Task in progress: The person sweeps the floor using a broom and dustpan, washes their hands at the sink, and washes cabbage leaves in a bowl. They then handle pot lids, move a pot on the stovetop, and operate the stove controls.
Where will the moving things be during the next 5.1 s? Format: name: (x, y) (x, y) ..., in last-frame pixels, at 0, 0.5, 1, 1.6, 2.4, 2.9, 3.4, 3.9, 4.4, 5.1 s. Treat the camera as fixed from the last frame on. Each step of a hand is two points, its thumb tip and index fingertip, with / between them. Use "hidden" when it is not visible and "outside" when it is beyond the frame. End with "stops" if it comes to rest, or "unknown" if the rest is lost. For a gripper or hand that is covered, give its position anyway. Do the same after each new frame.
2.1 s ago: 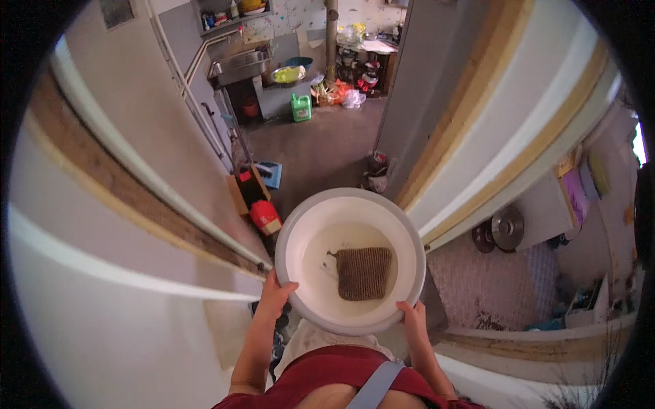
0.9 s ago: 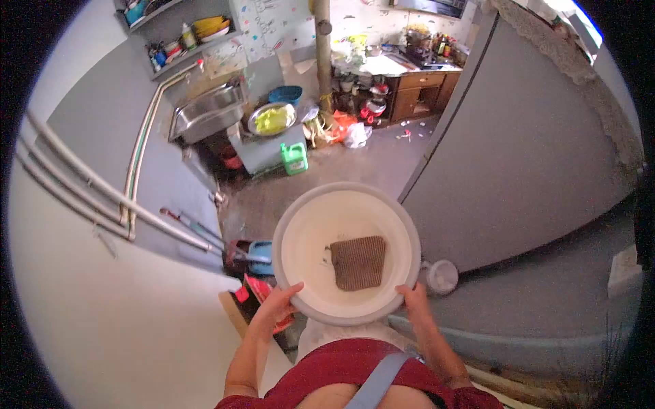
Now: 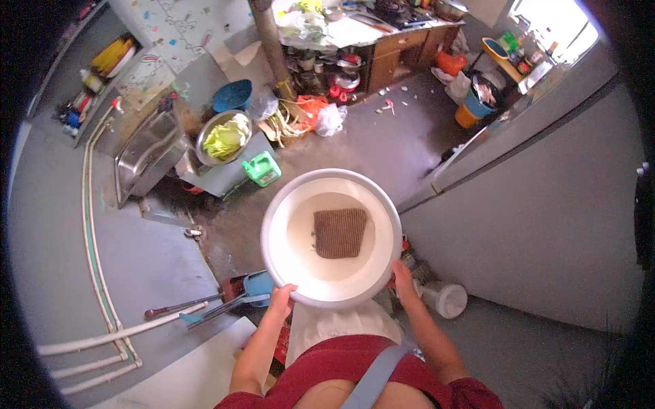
white plastic basin with brown cloth: (332, 238) (330, 235) (329, 238) (335, 251) (353, 262) (355, 260) stops
left hand: (295, 286)/(291, 276) (289, 263)/(287, 256) (280, 246)/(283, 246) (297, 258)/(297, 252) (326, 263)/(326, 259) (333, 261)/(325, 256) (375, 269)/(367, 269) (520, 343)/(520, 336) unknown
right hand: (394, 261)/(386, 259) (364, 259)/(367, 260) (348, 273)/(350, 271) (350, 280)/(354, 284) (361, 286)/(364, 287) (367, 281)/(366, 283) (384, 285)/(386, 281) (494, 368)/(519, 357) unknown

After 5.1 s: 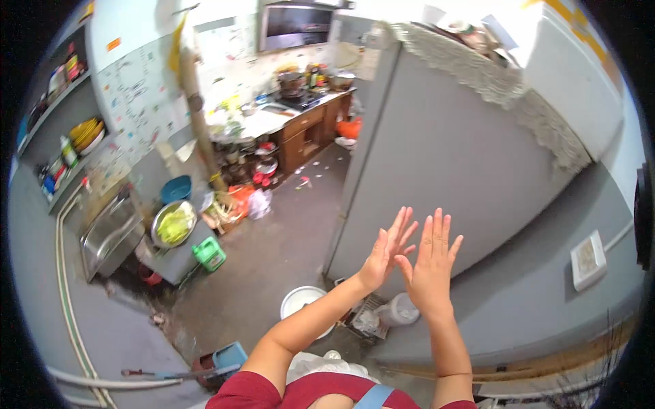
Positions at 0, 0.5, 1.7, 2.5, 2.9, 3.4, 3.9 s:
blue long-handled dustpan: (229, 359) (229, 359) (232, 361) (228, 318) (244, 267) (270, 235) (290, 209)
gray long-handled broom: (205, 373) (205, 373) (205, 373) (230, 311) (248, 268) (260, 238) (274, 213)
right hand: (397, 257)/(430, 219) (216, 291)/(215, 265) (175, 356)/(174, 347) (186, 294)/(188, 296) (207, 221)/(203, 230) (230, 183)/(230, 185) (254, 159)/(255, 158)

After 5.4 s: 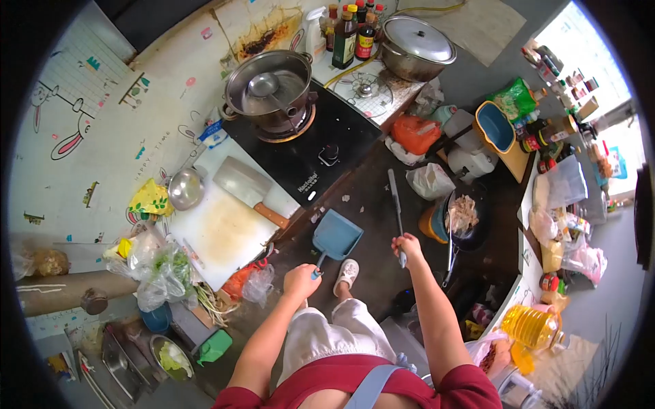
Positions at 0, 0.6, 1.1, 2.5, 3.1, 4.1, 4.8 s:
blue long-handled dustpan: (337, 235) (335, 231) (297, 270) (263, 297) (262, 297) (256, 303) (258, 301)
gray long-handled broom: (397, 213) (379, 211) (341, 259) (310, 277) (348, 264) (311, 289) (305, 303)
left hand: (319, 275)/(316, 272) (319, 278)/(316, 275) (287, 318)/(285, 315) (261, 335)/(257, 331) (259, 332)/(256, 327) (255, 336)/(251, 331) (259, 334)/(256, 328)
right hand: (396, 241)/(403, 233) (382, 242)/(380, 241) (373, 290)/(371, 284) (348, 305)/(346, 296) (365, 299)/(365, 296) (346, 324)/(345, 313) (346, 332)/(346, 322)

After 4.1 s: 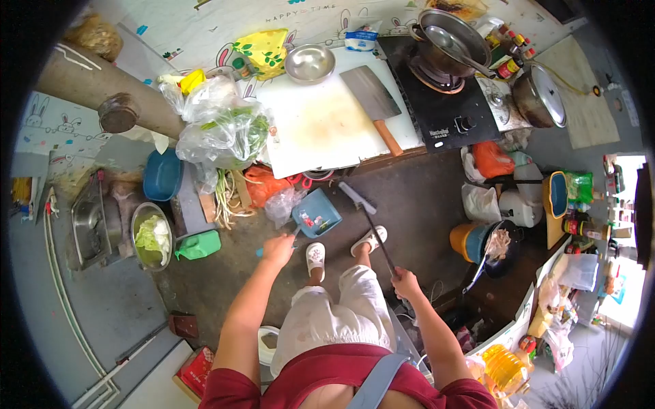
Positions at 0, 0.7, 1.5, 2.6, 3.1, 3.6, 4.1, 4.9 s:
blue long-handled dustpan: (316, 214) (324, 212) (436, 182) (443, 179) (433, 190) (422, 195) (410, 192) (337, 225)
gray long-handled broom: (374, 229) (361, 240) (477, 195) (469, 214) (453, 232) (436, 237) (435, 218) (393, 228)
left hand: (292, 249)/(291, 241) (303, 248)/(302, 240) (409, 209)/(409, 202) (419, 204)/(419, 197) (403, 213)/(407, 206) (392, 216)/(395, 210) (381, 219)/(383, 211) (300, 257)/(297, 251)
right hand: (393, 279)/(394, 269) (391, 287)/(390, 278) (471, 222)/(471, 220) (473, 262)/(472, 257) (443, 269)/(442, 266) (443, 289)/(442, 283) (433, 260)/(432, 255) (393, 266)/(395, 263)

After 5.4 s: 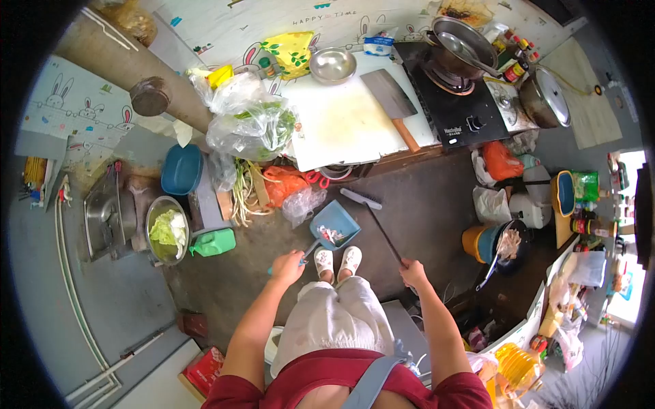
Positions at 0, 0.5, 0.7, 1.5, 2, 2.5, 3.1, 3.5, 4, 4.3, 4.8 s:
blue long-handled dustpan: (335, 225) (328, 224) (324, 229) (271, 251) (260, 256) (268, 251) (259, 254) (241, 260) (237, 263) (238, 263) (225, 267)
gray long-handled broom: (378, 224) (366, 212) (358, 214) (306, 232) (319, 245) (344, 229) (330, 258) (342, 252) (277, 282) (306, 268) (274, 265)
left hand: (303, 263)/(301, 258) (300, 268)/(298, 261) (296, 271)/(294, 265) (250, 288)/(250, 281) (244, 289)/(243, 284) (246, 286)/(246, 281) (235, 288)/(234, 283) (222, 291)/(221, 286) (221, 288)/(221, 283) (216, 290)/(215, 284) (207, 295)/(203, 292)
right hand: (401, 267)/(400, 261) (398, 252)/(393, 246) (388, 252)/(384, 246) (339, 280)/(337, 270) (359, 296)/(358, 284) (368, 270)/(366, 270) (366, 301)/(366, 293) (347, 294)/(349, 294) (306, 325)/(309, 316) (318, 318)/(321, 312) (300, 305)/(301, 300)

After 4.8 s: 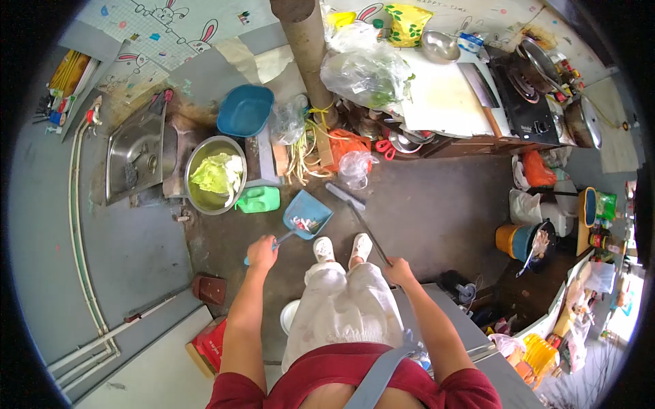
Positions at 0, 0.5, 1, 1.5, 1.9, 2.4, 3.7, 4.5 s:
blue long-handled dustpan: (307, 215) (278, 217) (262, 220) (286, 219) (303, 220) (300, 226) (251, 254) (255, 263)
gray long-handled broom: (361, 220) (316, 232) (292, 235) (372, 254) (348, 252) (358, 250) (311, 283) (318, 316)
left hand: (277, 247)/(273, 243) (259, 248)/(256, 243) (248, 254)/(245, 247) (253, 248)/(255, 241) (264, 245)/(266, 238) (258, 248)/(258, 243) (225, 261)/(228, 258) (213, 258)/(217, 257)
right hand: (386, 265)/(385, 260) (344, 274)/(345, 269) (307, 281)/(308, 276) (357, 303)/(365, 299) (330, 303)/(336, 299) (361, 311)/(368, 301) (287, 316)/(291, 312) (291, 342)/(296, 338)

